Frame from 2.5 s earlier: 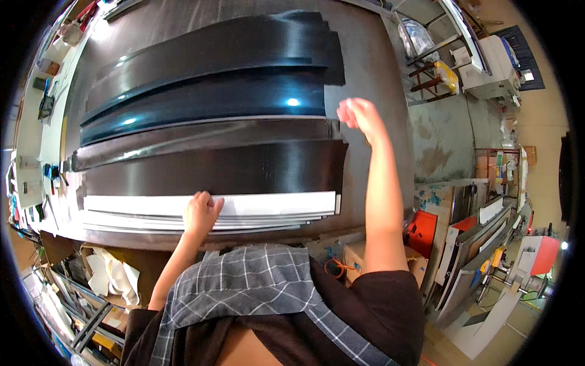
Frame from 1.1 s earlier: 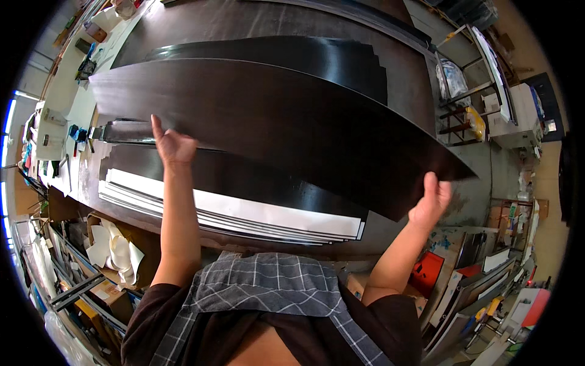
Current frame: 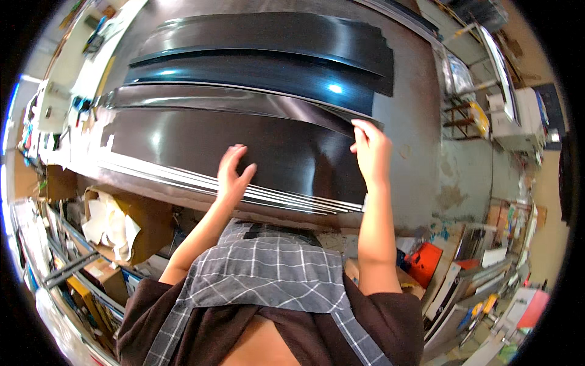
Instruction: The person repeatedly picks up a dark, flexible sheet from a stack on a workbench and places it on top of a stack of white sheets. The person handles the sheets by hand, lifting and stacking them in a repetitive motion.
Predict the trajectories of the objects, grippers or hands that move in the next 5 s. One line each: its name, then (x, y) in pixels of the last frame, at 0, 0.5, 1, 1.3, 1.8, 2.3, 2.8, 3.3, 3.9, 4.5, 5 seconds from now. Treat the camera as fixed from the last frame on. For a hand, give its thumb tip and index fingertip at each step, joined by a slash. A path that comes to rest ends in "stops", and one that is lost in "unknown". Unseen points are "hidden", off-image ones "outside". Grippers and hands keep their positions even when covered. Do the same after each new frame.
long strip, white with a glossy dark side: (233, 99) (245, 164) (199, 153) (186, 147) (173, 150) (174, 150) (176, 151) (189, 157) (205, 159) (223, 165) (254, 174)
left hand: (251, 165)/(243, 146) (180, 134)/(187, 123) (143, 141)/(145, 133) (149, 155)/(142, 147) (146, 154)/(134, 145) (142, 151)/(132, 145) (133, 145)/(130, 144) (134, 143)/(127, 144) (136, 145)/(127, 142) (260, 175)/(247, 173) (262, 175)/(241, 172)
right hand: (355, 134)/(357, 128) (398, 208)/(408, 194) (209, 158)/(215, 153) (209, 148)/(213, 146) (193, 150)/(199, 149) (194, 150)/(199, 150) (192, 150)/(197, 149) (292, 176)/(301, 177) (287, 176)/(297, 176) (309, 186)/(316, 184) (352, 191)/(361, 192)

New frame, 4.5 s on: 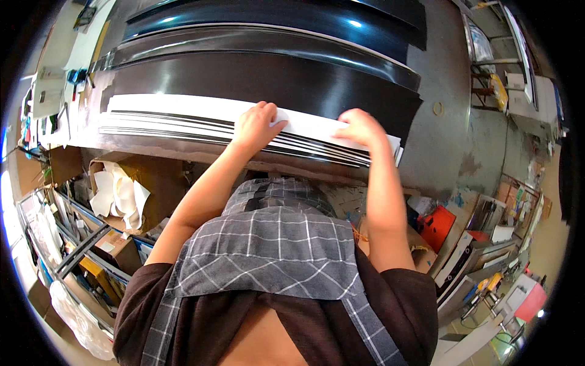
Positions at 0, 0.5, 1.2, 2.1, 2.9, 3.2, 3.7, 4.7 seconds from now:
long strip, white with a glossy dark side: (243, 112) (281, 120) (254, 114) (254, 114) hidden hidden hidden hidden
wide dark flexible sheet: outside outside outside outside (260, 97) (259, 92) (247, 82) (247, 82)
long strip, white with a glossy dark side: (256, 40) (256, 40) (256, 40) (256, 40) (256, 40) (256, 40) (258, 46) (257, 94)
left hand: (285, 123)/(269, 121) (286, 122)/(263, 120) (274, 124)/(263, 124) (295, 48)/(299, 57) (192, 116)/(171, 114) (276, 129)/(272, 101) (291, 134)/(287, 107) (172, 90)/(168, 77)
right hand: (338, 136)/(345, 134) (381, 144)/(390, 146) (429, 37)/(420, 37) (430, 6)/(433, 6) (395, 135)/(403, 148) (405, 83)/(406, 81) (404, 72)/(401, 69) (296, 119)/(301, 82)

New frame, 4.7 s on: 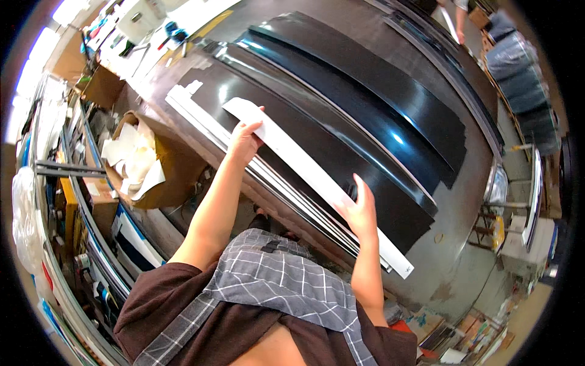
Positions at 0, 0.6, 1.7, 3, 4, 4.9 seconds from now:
long strip, white with a glossy dark side: (300, 160) (276, 139) (266, 142) (281, 163) (296, 171) (322, 196)
left hand: (259, 122)/(261, 108) (235, 130)/(229, 114) (225, 118)/(215, 102) (216, 108)/(209, 99) (315, 187)/(308, 183) (318, 195)/(306, 183)
right hand: (338, 204)/(356, 179) (296, 158)/(300, 158) (285, 155)/(288, 157) (346, 213)/(354, 218) (338, 208)/(344, 210) (382, 251)/(388, 254)

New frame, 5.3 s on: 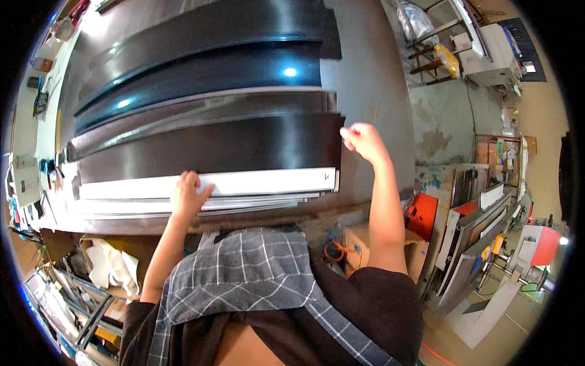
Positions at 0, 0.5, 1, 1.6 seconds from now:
long strip, white with a glossy dark side: (207, 184) (194, 194) stops
wide dark flexible sheet: (201, 27) (201, 27) (204, 20) (199, 145)
left hand: (211, 186)/(195, 188) (199, 174)/(194, 178) (211, 147)/(208, 152) (127, 172)/(129, 165)
right hand: (342, 131)/(348, 139) (330, 20)/(326, 27) outside (344, 147)/(348, 157)

